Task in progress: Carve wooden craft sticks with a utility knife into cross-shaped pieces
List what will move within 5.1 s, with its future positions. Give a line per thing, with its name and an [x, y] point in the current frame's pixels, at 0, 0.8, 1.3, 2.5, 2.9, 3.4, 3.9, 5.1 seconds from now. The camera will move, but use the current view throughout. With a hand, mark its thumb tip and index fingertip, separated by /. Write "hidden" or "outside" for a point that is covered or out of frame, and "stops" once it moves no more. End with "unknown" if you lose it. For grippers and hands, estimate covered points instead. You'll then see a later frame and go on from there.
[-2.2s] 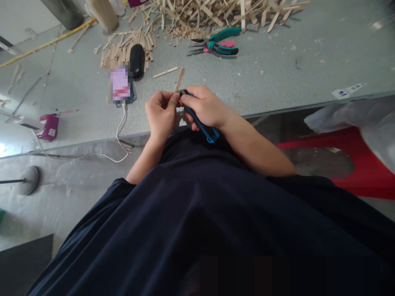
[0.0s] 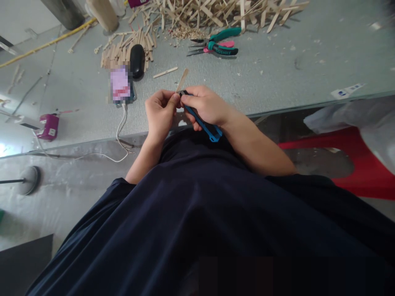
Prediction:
left hand: [181, 88]/[178, 99] [175, 97]/[176, 101] [173, 98]/[174, 105] [177, 89]/[176, 99] [176, 92]/[176, 100] [174, 93]/[176, 99] [172, 97]/[176, 101] [173, 94]/[176, 98]

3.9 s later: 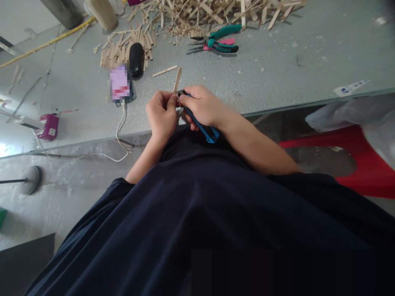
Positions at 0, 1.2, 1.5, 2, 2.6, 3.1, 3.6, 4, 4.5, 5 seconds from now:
left hand: [172, 96]/[175, 100] [173, 93]/[176, 97] [172, 94]/[176, 98] [173, 98]/[174, 102] [180, 88]/[176, 101] [178, 87]/[175, 100] [174, 93]/[175, 100] stops

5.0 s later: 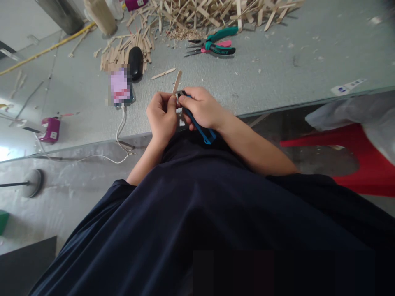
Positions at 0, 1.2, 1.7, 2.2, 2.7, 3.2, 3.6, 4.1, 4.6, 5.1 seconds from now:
wooden craft stick: [177, 86] [182, 110] [179, 117] [185, 117] [188, 117] [188, 117] [187, 117] [185, 117] [187, 117] [179, 116]
blue utility knife: [196, 120] [212, 110] [198, 103] [191, 113] [188, 114] [185, 114] [187, 114] [188, 114] [186, 115] [211, 95]
left hand: [171, 96]/[174, 101] [172, 114]/[175, 119] [175, 119]/[174, 118] [182, 130]/[176, 123] [181, 129]/[176, 128] [180, 130]/[175, 126] [179, 130]/[174, 123] [177, 128]/[171, 121] [177, 129]/[175, 121] [181, 133]/[177, 119]
right hand: [178, 97]/[180, 105] [190, 88]/[193, 96] [189, 112]/[190, 109] [188, 119]/[195, 116] [188, 119]/[195, 117] [190, 120]/[193, 114] [188, 117]/[195, 116] [184, 118]/[196, 108] [189, 116]/[196, 113] [196, 102]/[198, 108]

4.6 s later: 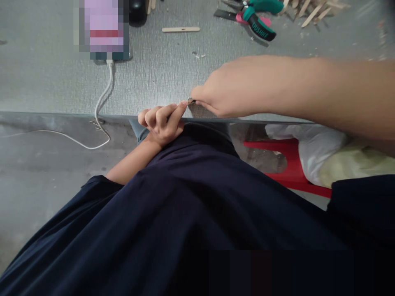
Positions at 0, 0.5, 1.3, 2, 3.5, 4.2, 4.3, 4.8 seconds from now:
wooden craft stick: [188, 102] [188, 100] [193, 87] [194, 87] [195, 96] [196, 85] stops
blue utility knife: [197, 101] [239, 86] [241, 85] [239, 84] [217, 87] [211, 84] [211, 85] [206, 82]
left hand: [173, 114]/[172, 104] [185, 124]/[185, 104] [187, 91]/[182, 97] [190, 94]/[179, 100] [182, 130]/[201, 91] [183, 132]/[208, 82] stops
right hand: [202, 104]/[208, 101] [219, 89]/[213, 97] [219, 90]/[211, 103] [216, 84]/[206, 94] [211, 83]/[213, 98] [209, 82]/[211, 96] stops

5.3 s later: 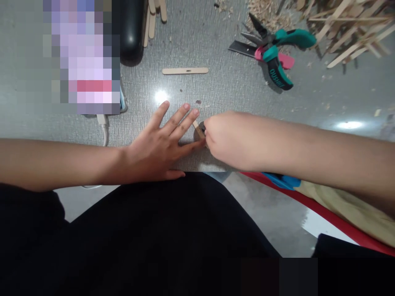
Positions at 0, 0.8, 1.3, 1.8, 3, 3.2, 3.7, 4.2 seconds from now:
blue utility knife: [221, 134] [247, 143] [243, 147] [242, 149] [239, 155] [241, 151] [239, 156] [237, 157]

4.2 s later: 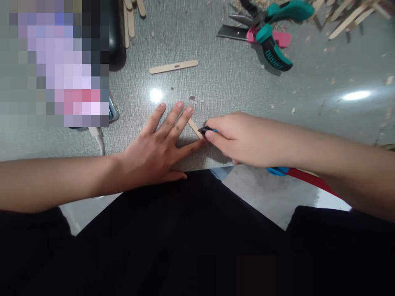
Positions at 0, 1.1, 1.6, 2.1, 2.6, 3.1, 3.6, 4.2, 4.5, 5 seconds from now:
wooden craft stick: [195, 129] [195, 128] [195, 127] [195, 127] [195, 123] [172, 87] [171, 96] [170, 91] [174, 88] [172, 85]
blue utility knife: [239, 150] [234, 153] [233, 154] [236, 150] [239, 144] [202, 107] [208, 124] [201, 131] [207, 137] [207, 132]
left hand: [182, 173]/[210, 136] [182, 172]/[207, 135] [181, 171]/[205, 138] [180, 172]/[201, 143] [186, 167]/[204, 138] [193, 112]/[173, 110] [179, 109]/[171, 119] [178, 109]/[168, 116] [194, 103]/[170, 115] [191, 98]/[167, 107]

